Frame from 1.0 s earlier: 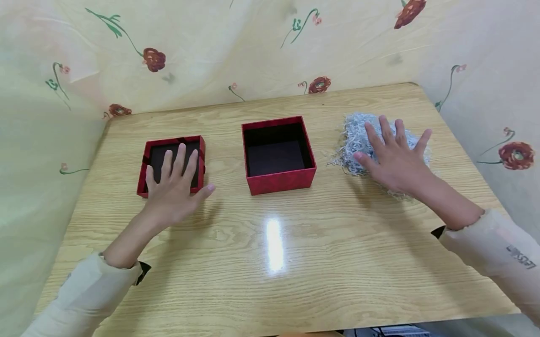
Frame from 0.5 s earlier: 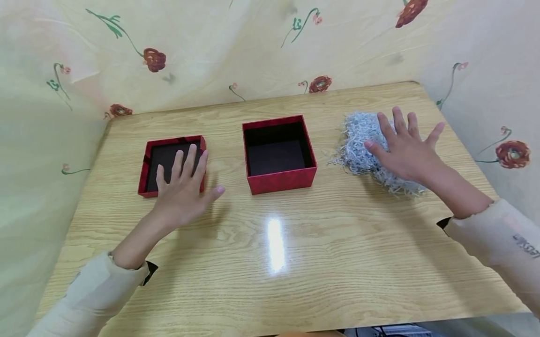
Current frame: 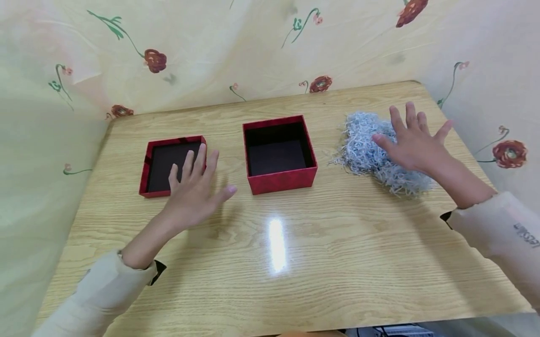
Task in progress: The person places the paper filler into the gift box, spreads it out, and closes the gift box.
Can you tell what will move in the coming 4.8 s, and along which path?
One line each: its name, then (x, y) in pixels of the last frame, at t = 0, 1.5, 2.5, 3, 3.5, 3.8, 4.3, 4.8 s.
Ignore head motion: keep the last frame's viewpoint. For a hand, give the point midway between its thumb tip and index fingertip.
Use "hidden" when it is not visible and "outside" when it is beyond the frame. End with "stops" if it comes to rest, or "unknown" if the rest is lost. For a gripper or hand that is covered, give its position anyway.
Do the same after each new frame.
left hand: (235, 167) (262, 168) (268, 162) stops
right hand: (394, 119) (395, 121) (381, 130) (379, 136) (378, 138) (379, 138) (380, 139) (383, 139)

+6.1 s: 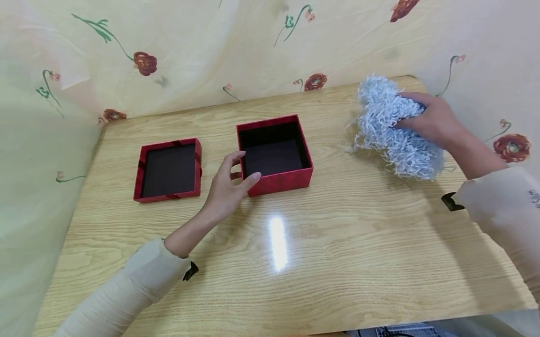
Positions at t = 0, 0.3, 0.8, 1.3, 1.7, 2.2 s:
light blue shredded paper filler: (397, 130) (399, 123) (402, 109) (401, 96) (408, 70) (395, 63)
right hand: (407, 107) (409, 99) (413, 87) (412, 73) (423, 47) (409, 41)

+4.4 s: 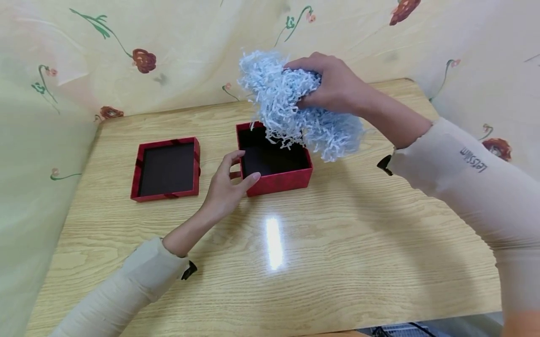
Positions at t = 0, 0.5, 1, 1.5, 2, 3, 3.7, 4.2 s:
light blue shredded paper filler: (298, 107) (285, 124) (278, 132) (273, 144) (273, 149) stops
right hand: (300, 87) (284, 104) (275, 116) (269, 134) (267, 147) (269, 142) (276, 120) (271, 126)

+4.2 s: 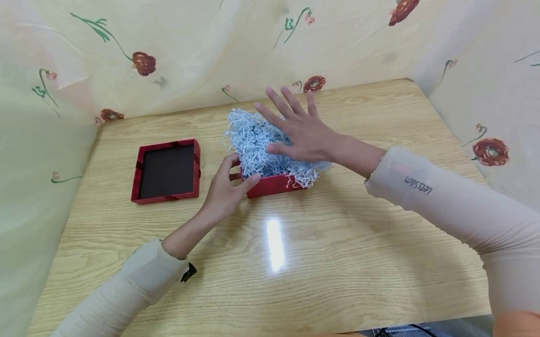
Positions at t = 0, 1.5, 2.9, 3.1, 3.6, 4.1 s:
right hand: (270, 126) (260, 160) (288, 162) (282, 161) (270, 160) (261, 162)

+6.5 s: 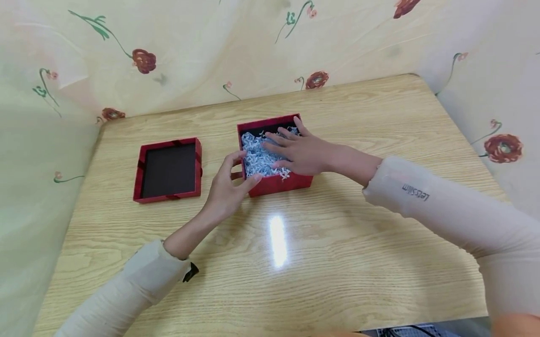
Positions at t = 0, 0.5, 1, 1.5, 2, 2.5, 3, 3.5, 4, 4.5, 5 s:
right hand: (276, 155) (265, 162) (266, 166) (264, 153) (266, 148) (260, 160) (268, 169) (267, 157) (277, 147) (269, 155) (264, 159)

